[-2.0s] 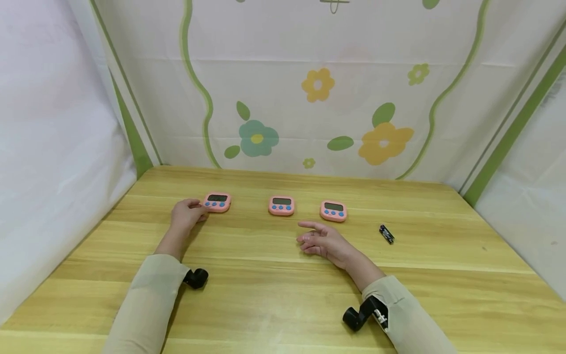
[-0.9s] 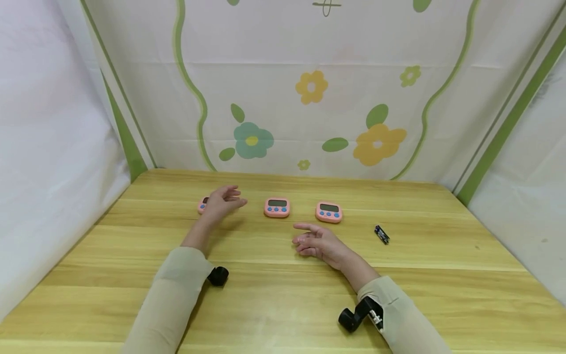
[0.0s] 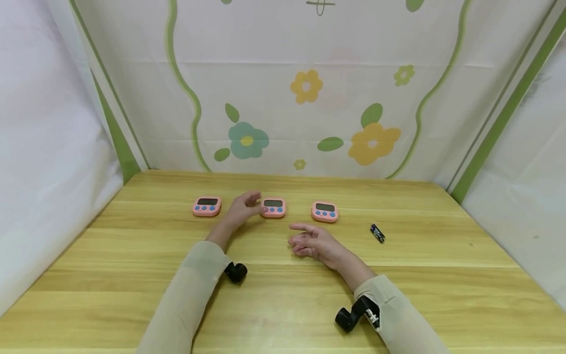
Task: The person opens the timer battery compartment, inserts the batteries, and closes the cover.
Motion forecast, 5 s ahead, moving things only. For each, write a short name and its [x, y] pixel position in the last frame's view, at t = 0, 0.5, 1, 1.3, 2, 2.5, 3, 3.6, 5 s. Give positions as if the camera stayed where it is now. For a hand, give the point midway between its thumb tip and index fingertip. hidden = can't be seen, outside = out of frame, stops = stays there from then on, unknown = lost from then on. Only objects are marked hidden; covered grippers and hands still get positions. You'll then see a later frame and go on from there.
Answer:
pink digital timer: [273, 207] [273, 207] [274, 209] [275, 208] [273, 207] [277, 209] [282, 219] [285, 227] [288, 230]

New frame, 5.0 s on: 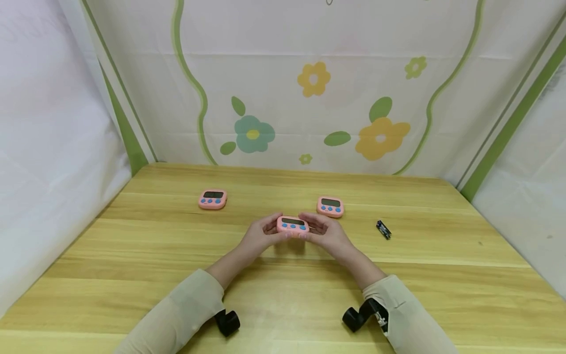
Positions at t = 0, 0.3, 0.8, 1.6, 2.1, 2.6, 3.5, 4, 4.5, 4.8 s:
pink digital timer: [293, 225] [293, 225] [294, 223] [295, 230] [295, 231] [295, 234] [296, 239] stops
left hand: [286, 223] [284, 222] [286, 223] [287, 226] [289, 228] [289, 231] [291, 235] stops

